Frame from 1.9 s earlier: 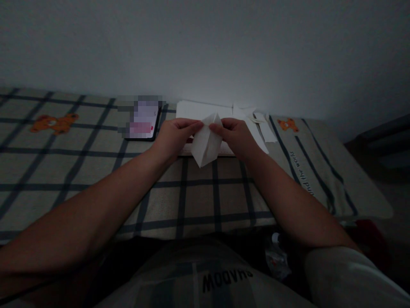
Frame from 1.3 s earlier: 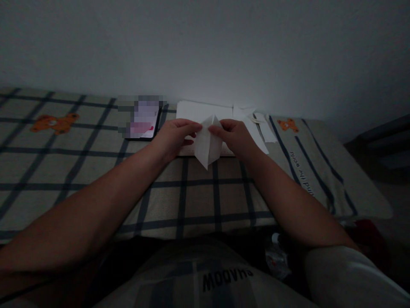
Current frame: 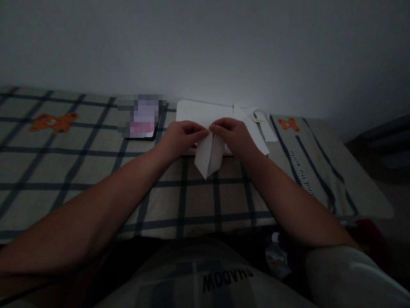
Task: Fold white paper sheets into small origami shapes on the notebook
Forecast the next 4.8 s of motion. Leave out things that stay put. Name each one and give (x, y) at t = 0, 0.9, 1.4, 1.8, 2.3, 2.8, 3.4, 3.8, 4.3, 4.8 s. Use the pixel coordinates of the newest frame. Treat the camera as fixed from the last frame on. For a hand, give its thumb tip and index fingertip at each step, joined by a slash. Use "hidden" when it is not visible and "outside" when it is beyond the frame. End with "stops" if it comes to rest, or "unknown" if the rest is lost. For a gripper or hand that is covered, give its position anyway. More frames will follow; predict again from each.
white folded origami paper: (209, 152) (208, 129) (213, 125) (213, 125) (207, 136) (206, 141) (205, 127) (203, 129) (196, 125) (202, 128)
left hand: (209, 133)/(206, 135) (206, 132)/(201, 135) (205, 127)/(207, 132) (208, 134)/(202, 140) (200, 123)/(194, 134) (202, 124)/(197, 137) (205, 124)/(202, 133) (204, 125)/(200, 133) (197, 121)/(193, 127) (203, 125)/(199, 130)
right hand: (209, 127)/(210, 129) (207, 126)/(207, 128) (211, 120)/(212, 125) (210, 122)/(211, 125) (204, 126)/(207, 136) (211, 119)/(214, 136) (206, 124)/(214, 138) (202, 124)/(208, 136) (198, 131)/(207, 143) (201, 132)/(204, 137)

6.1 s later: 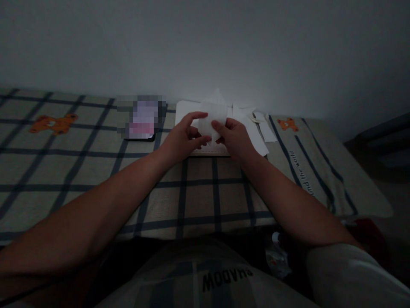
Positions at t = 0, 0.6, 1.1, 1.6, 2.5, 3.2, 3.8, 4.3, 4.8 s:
white folded origami paper: (213, 119) (212, 119) (201, 130) (203, 134) (199, 136) (201, 139) (199, 135) (201, 134) (208, 143)
left hand: (208, 142)/(206, 117) (208, 138)/(201, 110) (202, 123)/(200, 124) (207, 130)/(205, 133) (205, 134)/(203, 134) (207, 137)/(201, 139) (202, 134)/(197, 135) (203, 134)/(199, 129) (205, 150)/(207, 121)
right hand: (210, 120)/(213, 128) (210, 121)/(212, 128) (203, 128)/(208, 137) (213, 119)/(214, 121) (219, 124)/(216, 127) (205, 134)/(210, 140) (209, 132)/(216, 134) (209, 132)/(213, 133) (208, 128)/(212, 136)

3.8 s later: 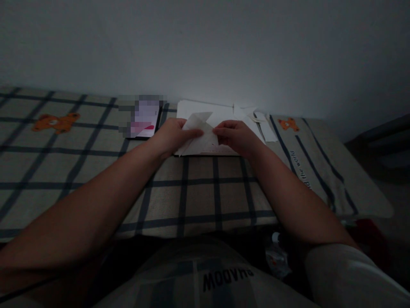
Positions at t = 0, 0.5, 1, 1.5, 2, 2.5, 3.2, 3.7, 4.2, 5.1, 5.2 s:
white folded origami paper: (200, 134) (202, 133) (209, 143) (205, 121) (200, 120) (201, 129) stops
left hand: (202, 133)/(198, 134) (203, 133)/(200, 128) (206, 149)/(208, 120) (199, 122)/(190, 109) (203, 127)/(198, 123) (202, 129)/(200, 122) (203, 127)/(203, 125) (204, 132)/(202, 124) (205, 134)/(203, 126) (203, 129)/(199, 124) (203, 130)/(200, 124)
right hand: (210, 131)/(216, 133) (210, 131)/(214, 133) (209, 127)/(213, 135) (212, 129)/(218, 129) (208, 131)/(215, 132) (211, 129)/(214, 125) (213, 136)/(207, 135) (218, 128)/(215, 131) (209, 133)/(214, 139) (212, 132)/(218, 134) (213, 132)/(217, 134)

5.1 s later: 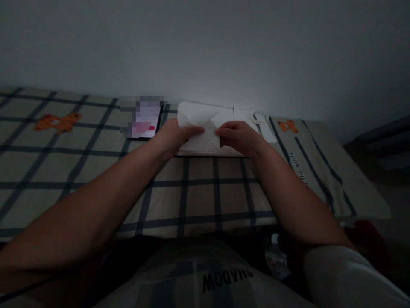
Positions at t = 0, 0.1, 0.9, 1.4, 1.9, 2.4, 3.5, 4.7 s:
right hand: (213, 133)/(218, 135) (214, 133)/(218, 135) (213, 132)/(215, 134) (212, 130)/(217, 133) (214, 127)/(219, 132) (232, 105)/(225, 120) (212, 127)/(218, 136) (215, 122)/(219, 130)

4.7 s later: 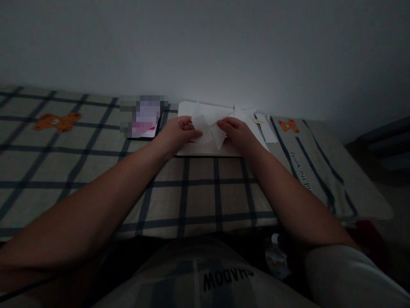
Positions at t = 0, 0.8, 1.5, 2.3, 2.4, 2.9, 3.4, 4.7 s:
white folded origami paper: (209, 125) (210, 126) (210, 131) (206, 137) (206, 137) (206, 138) (208, 131) (210, 139)
left hand: (205, 136)/(203, 127) (204, 128)/(197, 108) (205, 130)/(199, 122) (207, 126)/(204, 134) (208, 126)/(204, 135) (200, 120)/(201, 132) (209, 138)/(208, 134) unknown
right hand: (216, 122)/(219, 130) (219, 120)/(217, 121) (213, 125)/(211, 130) (208, 129)/(211, 125) (208, 128)/(210, 125) (209, 132)/(211, 135) (213, 125)/(218, 132) (219, 125)/(229, 127)

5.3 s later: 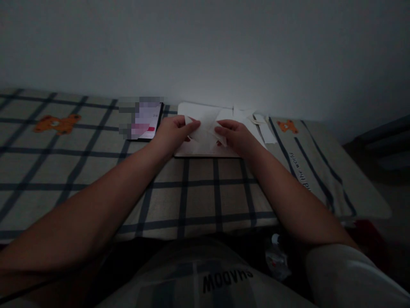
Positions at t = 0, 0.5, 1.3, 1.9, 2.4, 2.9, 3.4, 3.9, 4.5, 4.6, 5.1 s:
white folded origami paper: (206, 131) (207, 134) (207, 135) (205, 128) (208, 121) (207, 119) (247, 104) (246, 110) (226, 114) (224, 120) (225, 119)
left hand: (201, 123)/(197, 128) (208, 127)/(207, 129) (204, 131)/(202, 135) (198, 118)/(195, 116) (198, 124)/(193, 129) (193, 118)/(192, 122) (201, 131)/(200, 136) (217, 131)/(214, 134) (214, 125)/(211, 121) (214, 130)/(212, 125) (217, 148)/(211, 127)
right hand: (213, 128)/(215, 130) (211, 134)/(209, 134) (209, 130)/(213, 133) (213, 126)/(215, 129) (215, 126)/(222, 128) (217, 124)/(219, 128) (255, 113)/(259, 113) (254, 119)/(259, 114) (239, 116)/(244, 115) (234, 120)/(239, 119) (237, 120)/(237, 120)

